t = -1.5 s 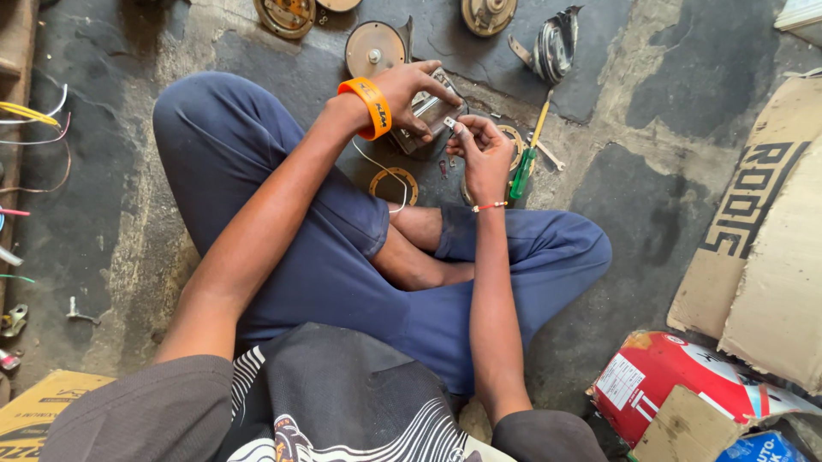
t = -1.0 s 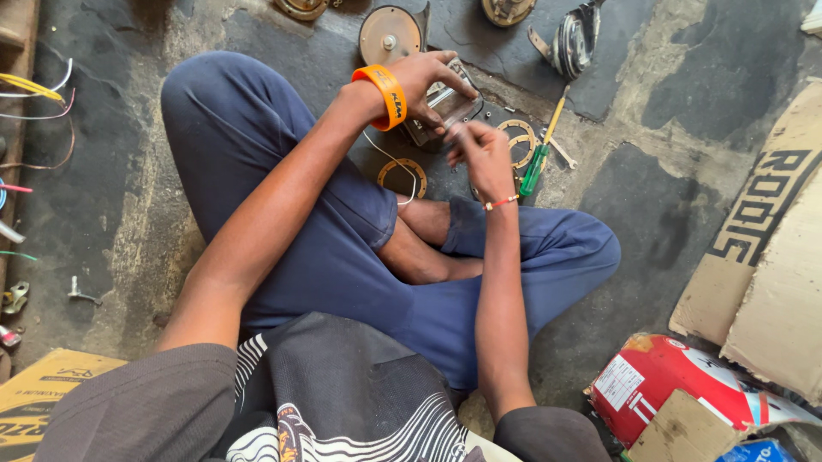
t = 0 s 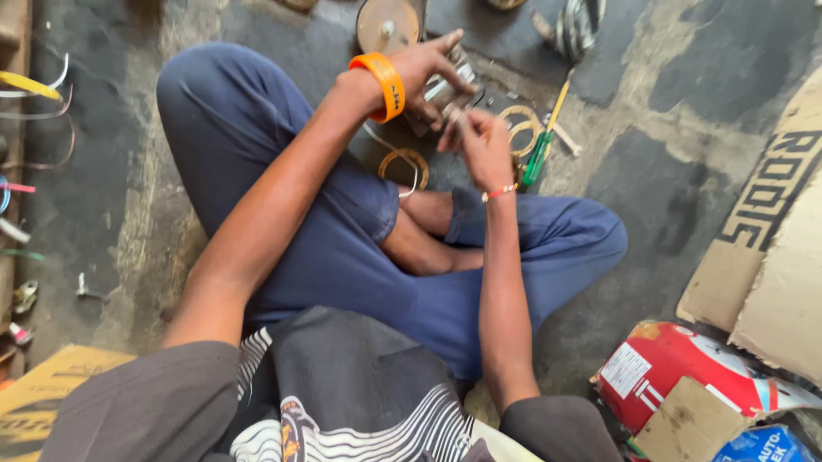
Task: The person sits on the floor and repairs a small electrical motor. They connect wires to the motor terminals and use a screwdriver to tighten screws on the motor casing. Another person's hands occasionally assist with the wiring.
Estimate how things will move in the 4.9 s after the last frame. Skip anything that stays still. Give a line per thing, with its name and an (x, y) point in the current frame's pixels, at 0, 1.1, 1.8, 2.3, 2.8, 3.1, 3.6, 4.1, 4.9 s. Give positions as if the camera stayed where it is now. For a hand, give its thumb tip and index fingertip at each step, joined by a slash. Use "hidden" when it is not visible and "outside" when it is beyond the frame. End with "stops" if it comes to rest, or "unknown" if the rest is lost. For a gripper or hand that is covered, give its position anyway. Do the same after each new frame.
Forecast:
small metal contact strip: (453, 114) (451, 117) (451, 115) (443, 126) (481, 110) (463, 111) (459, 110) (445, 114) (457, 108)
right hand: (459, 111)/(449, 133) (456, 114)/(449, 131) (461, 109)/(452, 123) (459, 118)/(450, 129) (490, 114)/(481, 110) (478, 120)/(473, 110) (460, 111)/(465, 114) (448, 118)/(446, 127) (459, 114)/(454, 121)

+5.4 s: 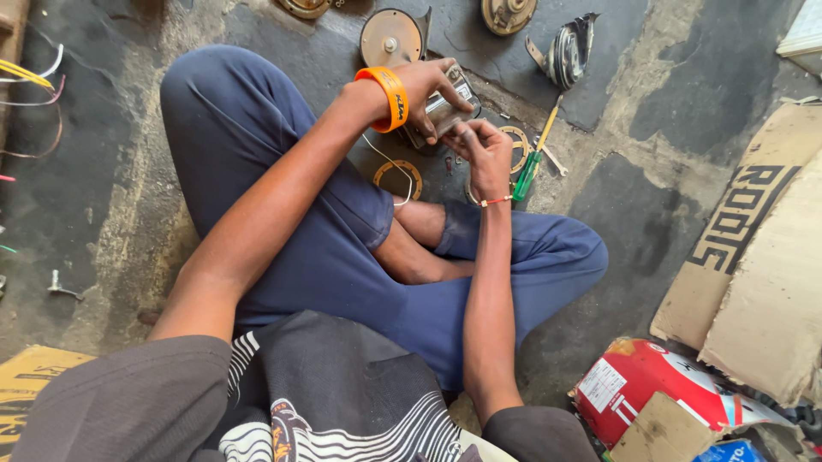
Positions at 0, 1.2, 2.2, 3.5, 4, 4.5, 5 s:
small metal contact strip: (457, 123) (452, 133) (461, 125) (486, 112) (463, 117) (460, 113) (459, 111)
left hand: (424, 142)/(469, 106) (426, 144)/(470, 109) (424, 141)/(469, 108) (424, 140)/(468, 105) (429, 135)/(476, 91) (437, 132)/(475, 94) (437, 131)/(476, 98)
right hand: (458, 127)/(452, 130) (457, 133)/(451, 136) (463, 128)/(456, 131) (489, 116)/(483, 119) (471, 118)/(471, 116) (467, 114)/(459, 127) (461, 117)/(454, 132)

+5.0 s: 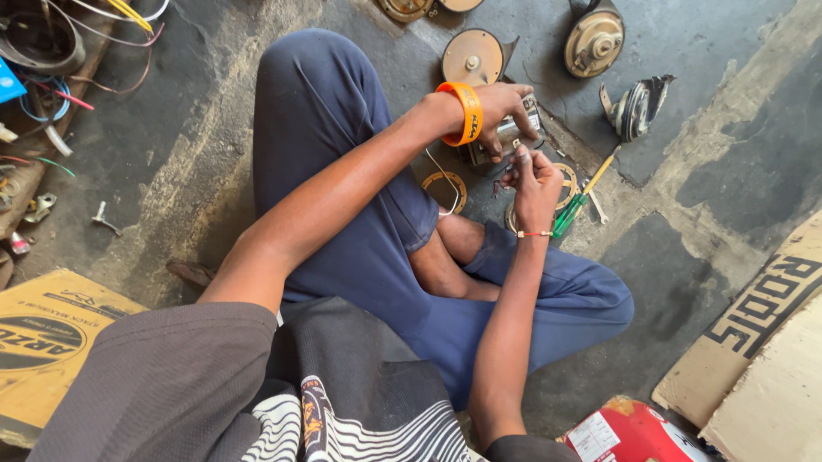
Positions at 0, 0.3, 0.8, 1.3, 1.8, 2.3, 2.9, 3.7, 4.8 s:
small metal contact strip: (518, 145) (508, 153) (516, 154) (508, 153) (510, 155) (499, 156) (519, 150) (508, 160) (509, 148)

